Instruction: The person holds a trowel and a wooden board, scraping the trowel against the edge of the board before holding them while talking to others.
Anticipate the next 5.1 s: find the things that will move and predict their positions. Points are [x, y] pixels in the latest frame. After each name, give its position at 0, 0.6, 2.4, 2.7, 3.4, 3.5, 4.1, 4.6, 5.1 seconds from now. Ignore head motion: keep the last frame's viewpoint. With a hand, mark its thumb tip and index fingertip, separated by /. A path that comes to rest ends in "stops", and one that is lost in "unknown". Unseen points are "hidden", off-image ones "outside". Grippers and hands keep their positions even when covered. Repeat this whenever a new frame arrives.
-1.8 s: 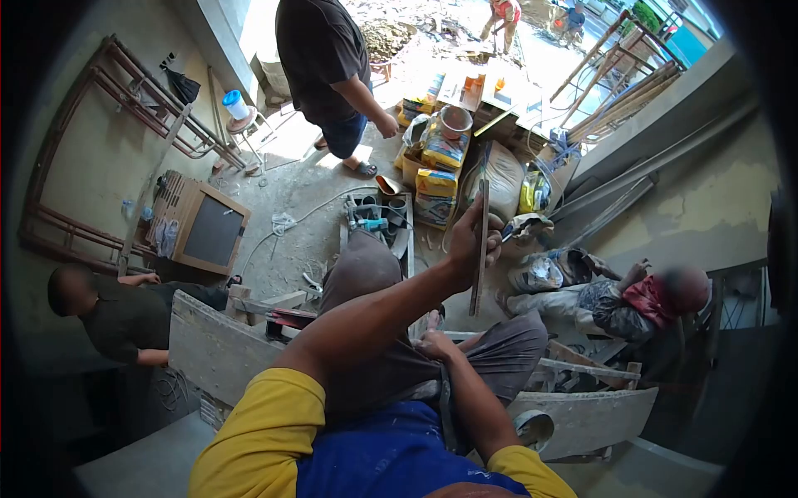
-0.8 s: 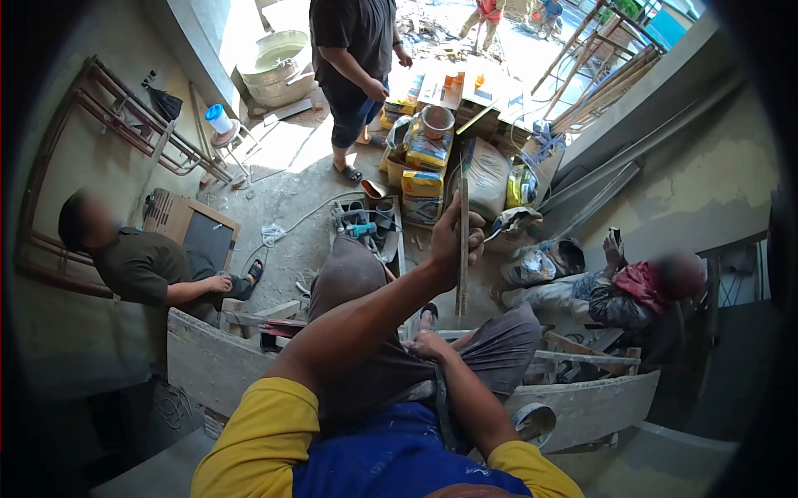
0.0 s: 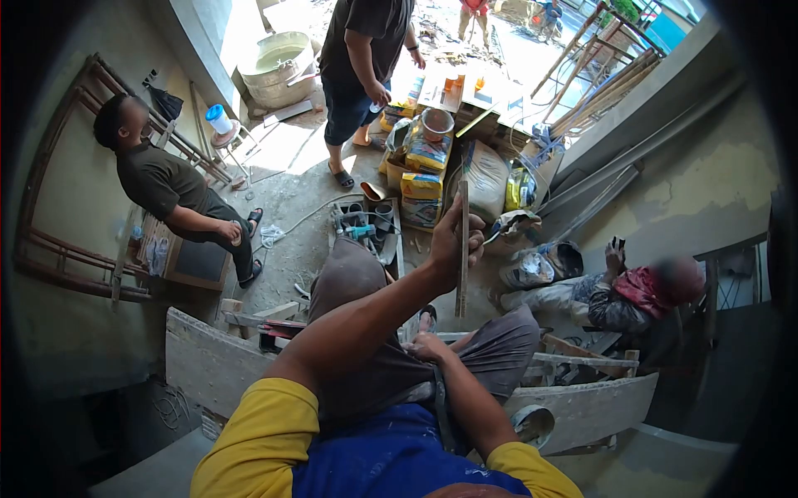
dark rectangular wooden board: [463, 249] [463, 249] [469, 241] [469, 241] [464, 243] [466, 244] [465, 248] [471, 243] [476, 235]
left hand: [457, 194]/[480, 224] [463, 208]/[480, 222] [448, 192]/[480, 214] [447, 193]/[480, 216] [451, 192]/[477, 222] [452, 193]/[477, 223] [444, 191]/[476, 215] [450, 194]/[483, 209] [454, 196]/[485, 207]

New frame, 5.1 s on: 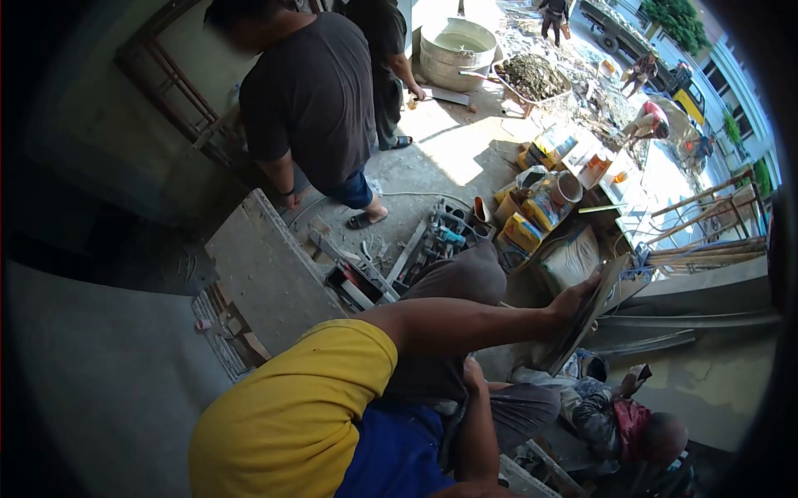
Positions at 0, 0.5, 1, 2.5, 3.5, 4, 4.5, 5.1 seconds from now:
dark rectangular wooden board: [590, 311] [583, 316] [586, 317] [577, 339] [584, 345] [588, 347] [590, 347] [595, 351]
left hand: [595, 272]/[608, 295] [602, 263]/[605, 300] [607, 268]/[607, 306] [598, 307]/[583, 307] [609, 319]/[602, 315] [615, 314]/[608, 320] [620, 316]/[614, 325] [623, 319]/[615, 326]
right hand: [453, 359]/[454, 361] [452, 360]/[456, 361] [452, 358]/[455, 362] [595, 375]/[601, 365] [576, 379]/[570, 360] [511, 338]/[509, 332] [584, 268]/[586, 263] [474, 354]/[480, 344]

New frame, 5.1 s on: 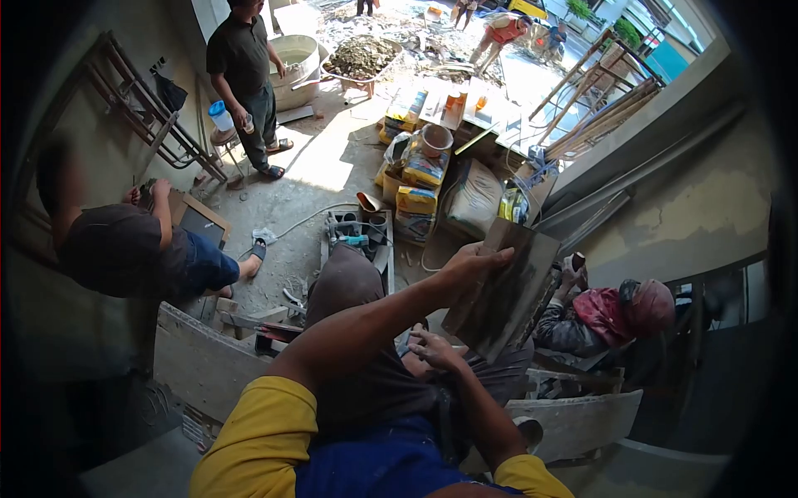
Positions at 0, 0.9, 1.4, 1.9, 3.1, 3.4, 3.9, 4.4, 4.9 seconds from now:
left hand: [511, 247]/[512, 253] [494, 235]/[499, 242] [494, 238]/[498, 243] [494, 239]/[496, 244] stops

